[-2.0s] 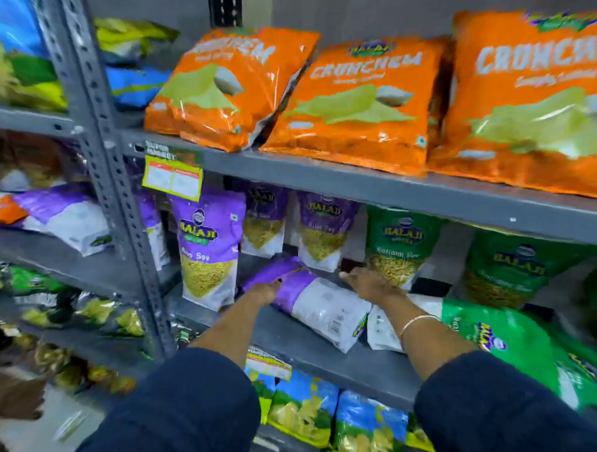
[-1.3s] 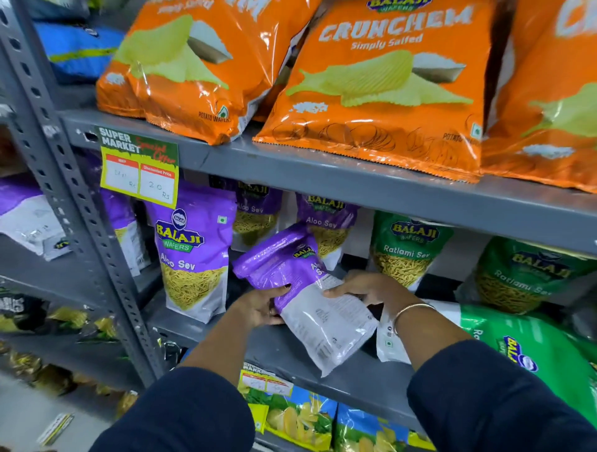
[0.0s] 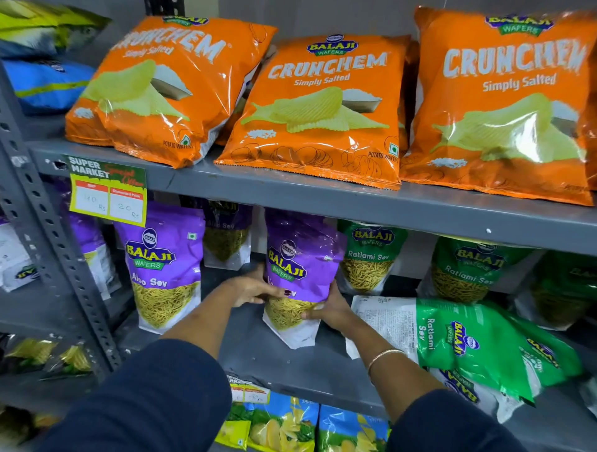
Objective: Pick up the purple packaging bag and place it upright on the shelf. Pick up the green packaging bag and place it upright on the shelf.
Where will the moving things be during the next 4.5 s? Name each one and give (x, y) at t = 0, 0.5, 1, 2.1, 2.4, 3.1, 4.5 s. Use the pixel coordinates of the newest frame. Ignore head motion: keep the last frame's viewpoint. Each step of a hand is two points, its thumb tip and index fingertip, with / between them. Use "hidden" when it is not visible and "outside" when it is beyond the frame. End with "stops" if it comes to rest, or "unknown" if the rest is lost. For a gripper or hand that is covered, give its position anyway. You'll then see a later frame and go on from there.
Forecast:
green Balaji Ratlami Sev bag: (443, 337) (443, 337) (427, 335) (430, 332) (416, 321) (404, 304) (399, 307)
left hand: (287, 295)/(281, 272) (276, 321)/(260, 313) (386, 336)/(370, 328) (404, 318)/(390, 284) (401, 315)/(382, 286) (355, 314)/(364, 315) (370, 342)/(355, 338)
right hand: (302, 321)/(318, 284) (320, 318)/(325, 300) (439, 296)/(444, 297) (400, 327)/(394, 340) (401, 330)/(422, 328) (413, 323)/(442, 320) (432, 348)/(432, 319)

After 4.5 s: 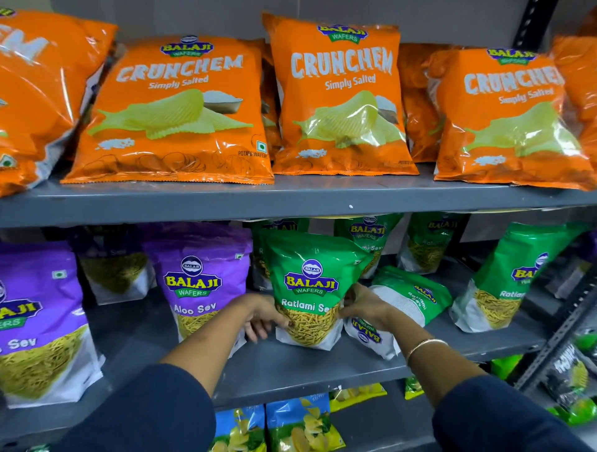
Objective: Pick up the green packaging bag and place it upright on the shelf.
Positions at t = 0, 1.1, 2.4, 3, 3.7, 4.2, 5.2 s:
green Balaji Ratlami Sev bag: (403, 303) (463, 295) (431, 270) (425, 267) (426, 278) (428, 283) (420, 286)
left hand: (291, 328)/(279, 329) (399, 310)/(376, 299) (401, 296)/(364, 264) (399, 290)/(383, 271) (407, 318)/(377, 292) (407, 319)/(372, 290) (415, 332)/(382, 303)
right hand: (343, 316)/(340, 292) (413, 297)/(415, 299) (421, 309)/(422, 288) (420, 301)/(416, 281) (425, 306)/(423, 287) (417, 232)/(417, 230) (432, 331)/(433, 310)

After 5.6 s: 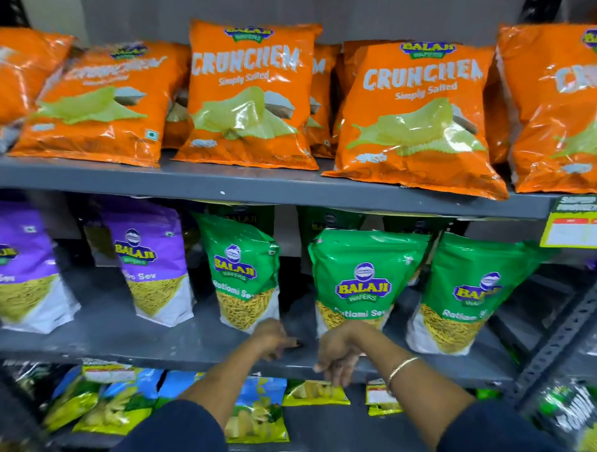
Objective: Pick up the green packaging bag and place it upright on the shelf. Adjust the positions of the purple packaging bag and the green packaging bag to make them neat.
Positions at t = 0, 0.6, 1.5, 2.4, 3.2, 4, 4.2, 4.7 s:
purple Balaji Aloo Sev bag: (149, 263) (149, 263) (149, 263) (140, 265) (85, 270) (120, 268) (123, 269) (115, 272)
green Balaji Ratlami Sev bag: (242, 272) (226, 282) (228, 285) (222, 282) stops
left hand: (286, 346)/(274, 348) (223, 326)/(219, 296) (230, 333)/(222, 301) (129, 307)/(130, 280) (117, 319)/(113, 292) (115, 321)/(105, 294) (119, 320)/(109, 295) (132, 348)/(119, 316)
right hand: (313, 368)/(327, 377) (236, 310)/(250, 283) (240, 313)/(259, 297) (144, 319)/(173, 289) (72, 256)/(84, 253) (133, 329)/(160, 301) (137, 329)/(164, 301) (179, 350)/(186, 354)

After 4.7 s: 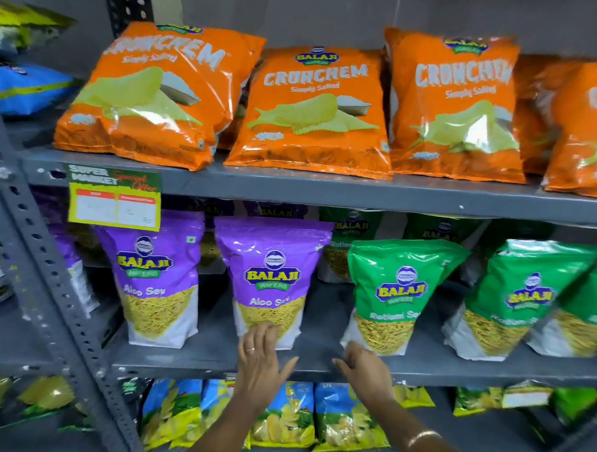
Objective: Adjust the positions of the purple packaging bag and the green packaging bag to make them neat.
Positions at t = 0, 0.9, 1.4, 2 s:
green Balaji Ratlami Sev bag: (396, 294) (385, 289) stops
green Balaji Ratlami Sev bag: (518, 298) (518, 298) (518, 298) (479, 294)
left hand: (300, 361)/(276, 328) (390, 341)/(351, 307) (372, 376)/(357, 388) (481, 338)/(446, 301)
right hand: (335, 361)/(351, 366) (401, 237)/(406, 229) (466, 318)/(482, 322) (493, 341)/(498, 310)

